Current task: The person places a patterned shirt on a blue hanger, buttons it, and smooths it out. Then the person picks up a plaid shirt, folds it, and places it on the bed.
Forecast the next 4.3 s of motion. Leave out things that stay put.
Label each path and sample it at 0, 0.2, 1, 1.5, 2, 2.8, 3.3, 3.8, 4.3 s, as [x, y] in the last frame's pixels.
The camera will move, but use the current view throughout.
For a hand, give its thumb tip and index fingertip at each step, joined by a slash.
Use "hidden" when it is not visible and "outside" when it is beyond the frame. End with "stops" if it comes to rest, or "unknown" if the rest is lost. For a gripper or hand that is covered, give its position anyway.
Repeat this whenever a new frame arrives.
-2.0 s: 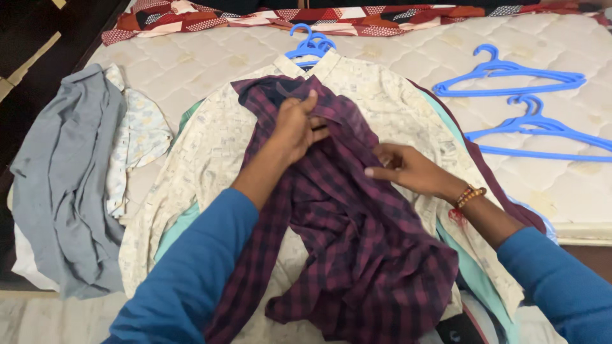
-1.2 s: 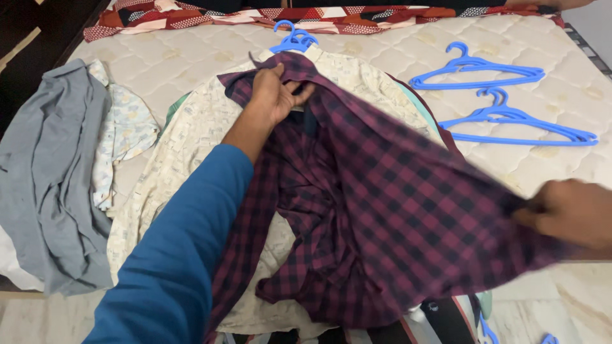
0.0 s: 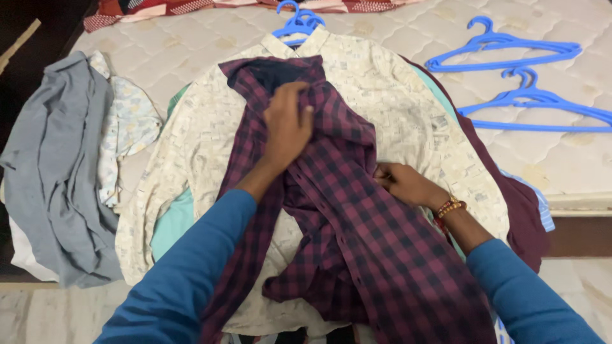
purple plaid shirt: [330, 196] [324, 195] [345, 209] [349, 201] [352, 200] [352, 194] [346, 198] [348, 200] [354, 201]
left hand: [308, 112]/[303, 86] [354, 133]/[363, 103] [368, 114]/[381, 105] [361, 116]/[377, 111] [356, 98]/[372, 90] [353, 94]/[358, 92] [384, 162]/[383, 142] [413, 141]/[415, 128] [433, 159]/[450, 158]
right hand: [379, 181]/[377, 179] [380, 183]/[377, 178] [408, 140]/[394, 149] [447, 139]/[453, 132] [466, 165]/[472, 154] [532, 217]/[549, 216] [482, 195]/[491, 207] [509, 217]/[518, 186] [449, 177]/[460, 176]

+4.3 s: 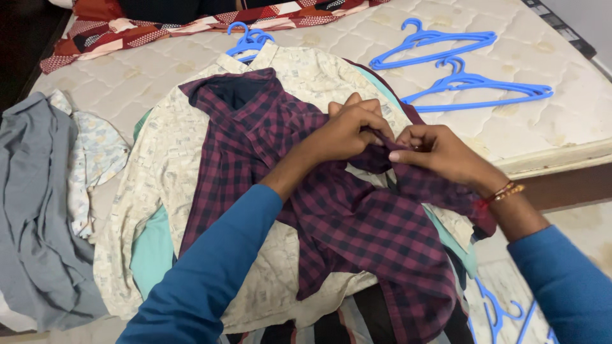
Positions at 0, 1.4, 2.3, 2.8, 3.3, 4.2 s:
purple plaid shirt: [316, 191] [316, 195] [317, 190] [309, 192] [303, 190] [302, 198]
left hand: [378, 144]/[390, 141] [335, 138]/[335, 116] [224, 192]/[212, 188] [118, 167]/[105, 156] [202, 204]/[202, 198] [206, 210]/[205, 205]
right hand: [393, 158]/[403, 156] [447, 229]/[456, 208] [403, 101]/[409, 96] [306, 186]/[297, 166] [303, 199]/[304, 192] [207, 308]/[218, 302]

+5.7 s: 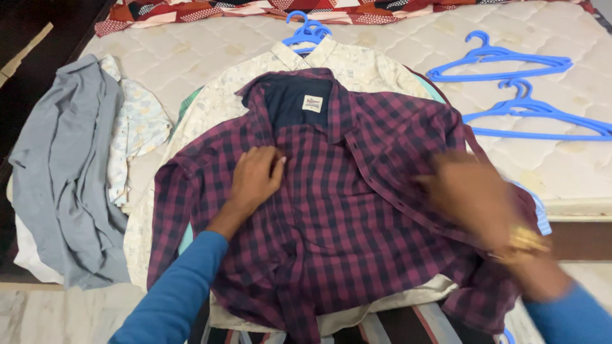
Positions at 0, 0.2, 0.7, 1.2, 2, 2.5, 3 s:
purple plaid shirt: [325, 201] [322, 200] [323, 201] [327, 203] [278, 198] stops
left hand: [283, 160]/[277, 159] [286, 163]/[282, 141] [264, 156]/[256, 134] [306, 136]/[302, 114] [462, 113]/[470, 93] [463, 131]/[452, 116] [467, 131]/[455, 118]
right hand: [425, 183]/[440, 178] [335, 168]/[320, 144] [402, 71]/[404, 78] [441, 88]/[445, 91] [496, 120]/[497, 122] [487, 151]/[497, 146] [486, 153]/[494, 149]

